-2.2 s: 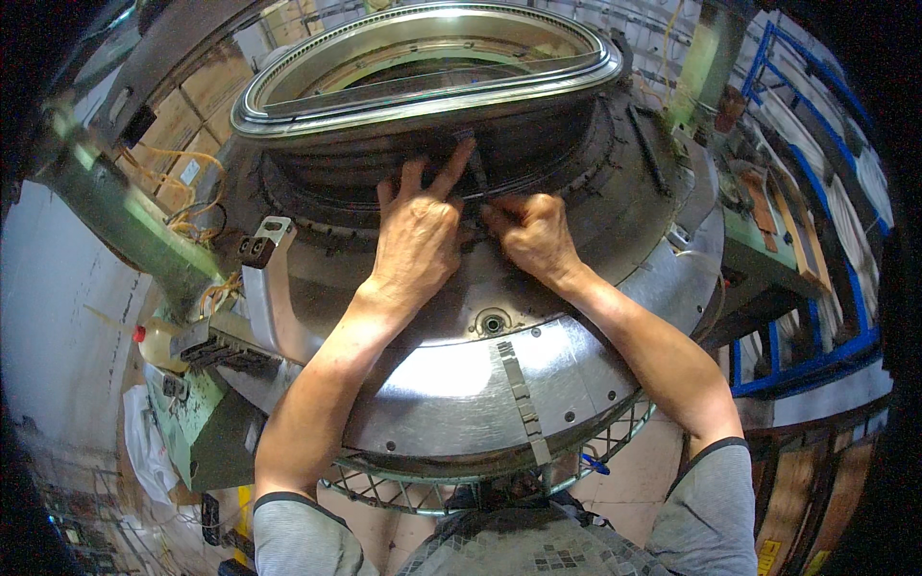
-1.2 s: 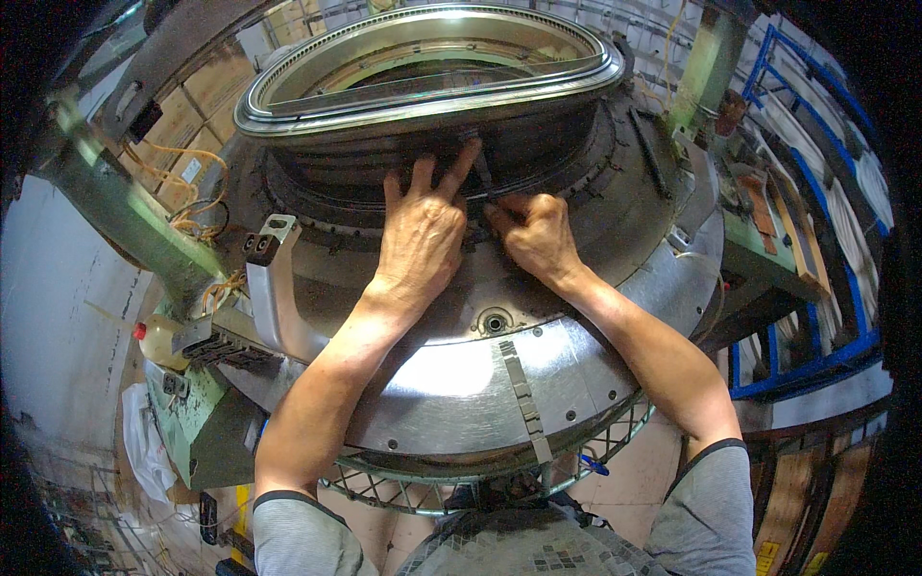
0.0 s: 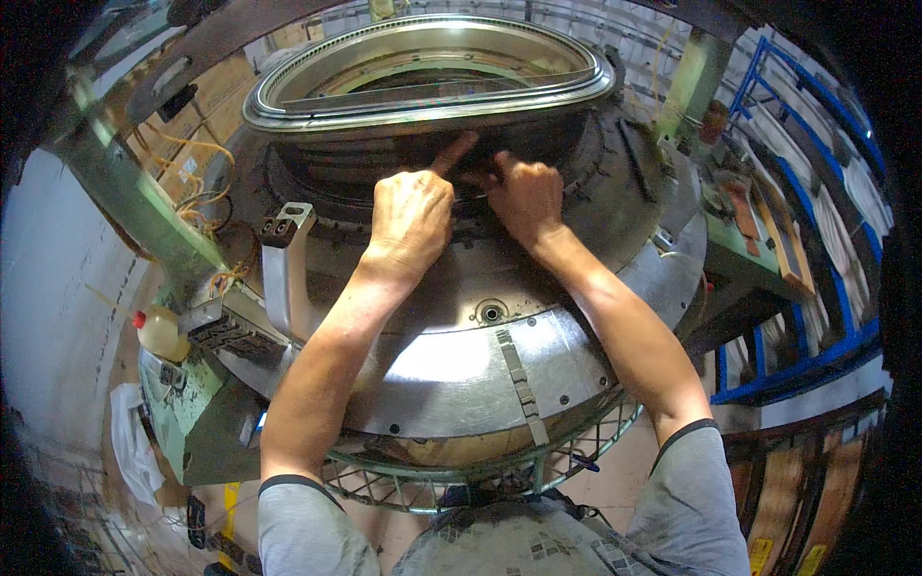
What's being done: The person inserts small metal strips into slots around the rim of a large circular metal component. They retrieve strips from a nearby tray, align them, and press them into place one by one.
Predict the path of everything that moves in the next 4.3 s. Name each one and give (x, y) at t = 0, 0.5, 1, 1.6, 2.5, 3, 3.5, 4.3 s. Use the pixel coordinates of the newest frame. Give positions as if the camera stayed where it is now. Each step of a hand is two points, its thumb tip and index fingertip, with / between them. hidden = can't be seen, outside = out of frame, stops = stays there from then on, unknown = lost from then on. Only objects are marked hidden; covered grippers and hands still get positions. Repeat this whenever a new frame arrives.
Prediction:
bunch of thin metal strips: (524, 386) (524, 386) (524, 386) (524, 386) (530, 393) (539, 301) (498, 214) (484, 187)
left hand: (433, 206)/(430, 207) (424, 207)/(441, 173) (424, 212)/(425, 203) (424, 218)/(432, 200) (496, 421)/(517, 401) (512, 295)/(508, 270) (501, 198)/(494, 193) (475, 169)/(478, 174)
right hand: (471, 171)/(495, 173) (464, 171)/(500, 171) (469, 154)/(470, 163) (509, 153)/(495, 147) (545, 418)/(550, 398) (566, 350)/(564, 325) (522, 266)/(518, 241) (507, 211)/(495, 217)

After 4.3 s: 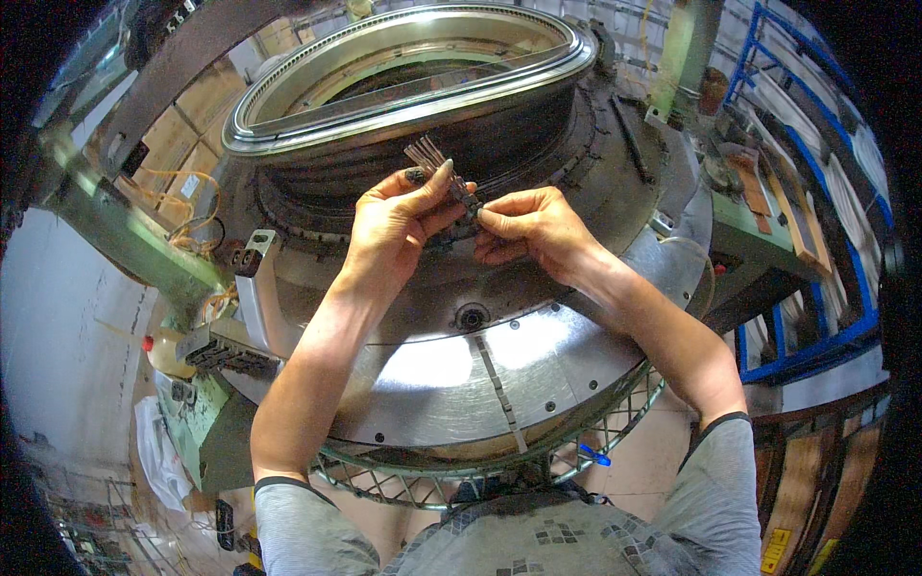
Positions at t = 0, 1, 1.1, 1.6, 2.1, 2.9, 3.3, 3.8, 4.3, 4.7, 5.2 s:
bunch of thin metal strips: (455, 187) (461, 203) (463, 203) (464, 201) (462, 208) (475, 174) stops
left hand: (440, 171)/(445, 175) (462, 201)/(452, 187) (458, 197)/(449, 185) (449, 191)/(442, 184) (465, 202)/(457, 188) (433, 190)/(437, 182) (423, 211)/(440, 193) stops
right hand: (482, 210)/(472, 216) (476, 250)/(477, 257) (478, 247)/(478, 255) (478, 239)/(476, 245) (474, 253)/(477, 245) (482, 206)/(487, 222) (478, 205)/(484, 217) stops

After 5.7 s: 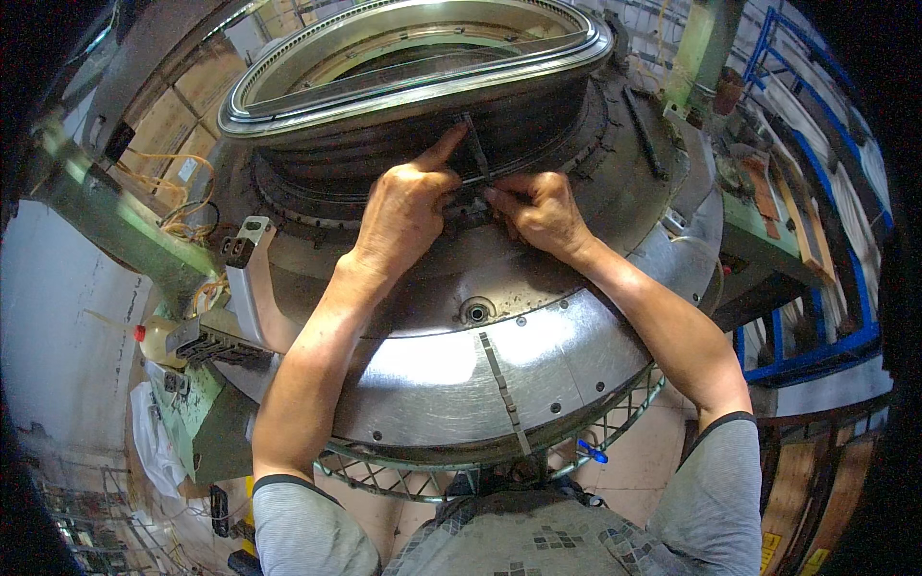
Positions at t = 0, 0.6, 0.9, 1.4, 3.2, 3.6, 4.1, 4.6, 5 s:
bunch of thin metal strips: (480, 157) (480, 157) (480, 158) (482, 157) (482, 156) (483, 155) (484, 158) (481, 195) hidden
left hand: (435, 195)/(448, 190) (436, 199)/(444, 189) (435, 200)/(442, 192) (429, 197)/(443, 193) (431, 196)/(438, 195) (430, 194)/(440, 194) (431, 191)/(444, 189) (428, 201)/(461, 168) (417, 181)/(460, 111)
right hand: (490, 196)/(490, 200) (491, 197)/(491, 199) (492, 197)/(492, 198) (490, 192)/(493, 198) (490, 191)/(496, 197) (490, 192)/(492, 187) (491, 190)/(493, 186) (501, 220)/(501, 220) (463, 155)/(471, 155)

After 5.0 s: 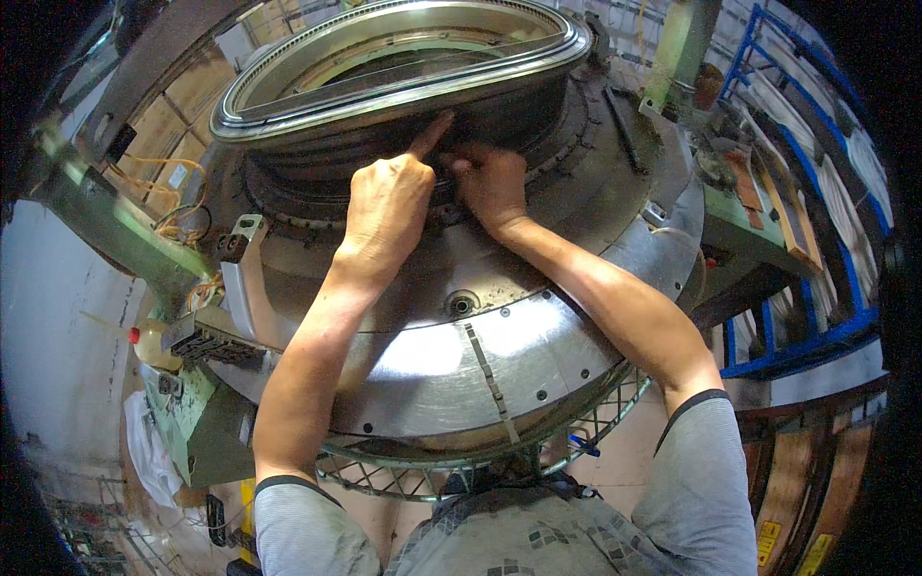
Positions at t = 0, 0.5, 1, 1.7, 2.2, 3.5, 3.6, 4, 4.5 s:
bunch of thin metal strips: hidden hidden hidden (426, 148) (465, 173) (474, 152) stops
left hand: (402, 181)/(443, 113) (402, 184)/(434, 127) (402, 183)/(439, 120) (443, 156)/(434, 142) (470, 169)/(470, 159) (461, 205)/(467, 164) stops
right hand: (447, 155)/(454, 155) (451, 152)/(475, 144) (452, 144)/(440, 143) (451, 203)/(441, 190) (486, 208)/(485, 215) (493, 192)/(486, 187) stops

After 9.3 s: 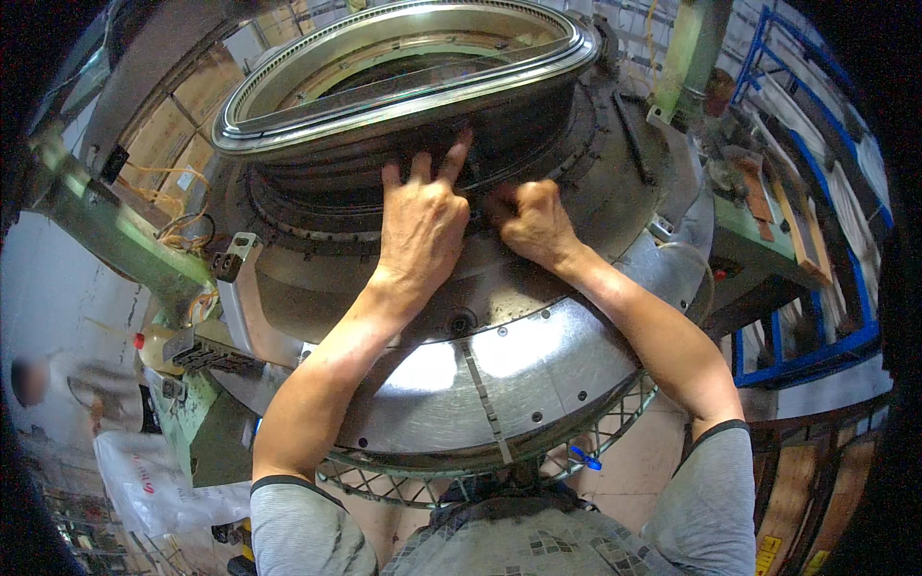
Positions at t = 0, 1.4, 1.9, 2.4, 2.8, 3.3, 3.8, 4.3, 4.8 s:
blue-handled screwdriver: (585, 458) (585, 458) (585, 458) (585, 458) (585, 458) (585, 458) (610, 471) (636, 353) (698, 384)
left hand: (449, 213)/(451, 192) (425, 195)/(457, 116) (418, 199)/(455, 122) (428, 205)/(455, 175) (405, 213)/(448, 184) (443, 361)/(468, 334) (481, 394)/(502, 384) (474, 385)/(485, 373) (481, 386)/(490, 374)
right hand: (494, 208)/(500, 206) (458, 163)/(495, 153) (470, 146)/(459, 148) (499, 146)/(488, 138) (563, 305)/(561, 299) (582, 466)/(599, 449) (608, 460)/(607, 456) (607, 354)/(619, 364) (646, 364)/(654, 366)

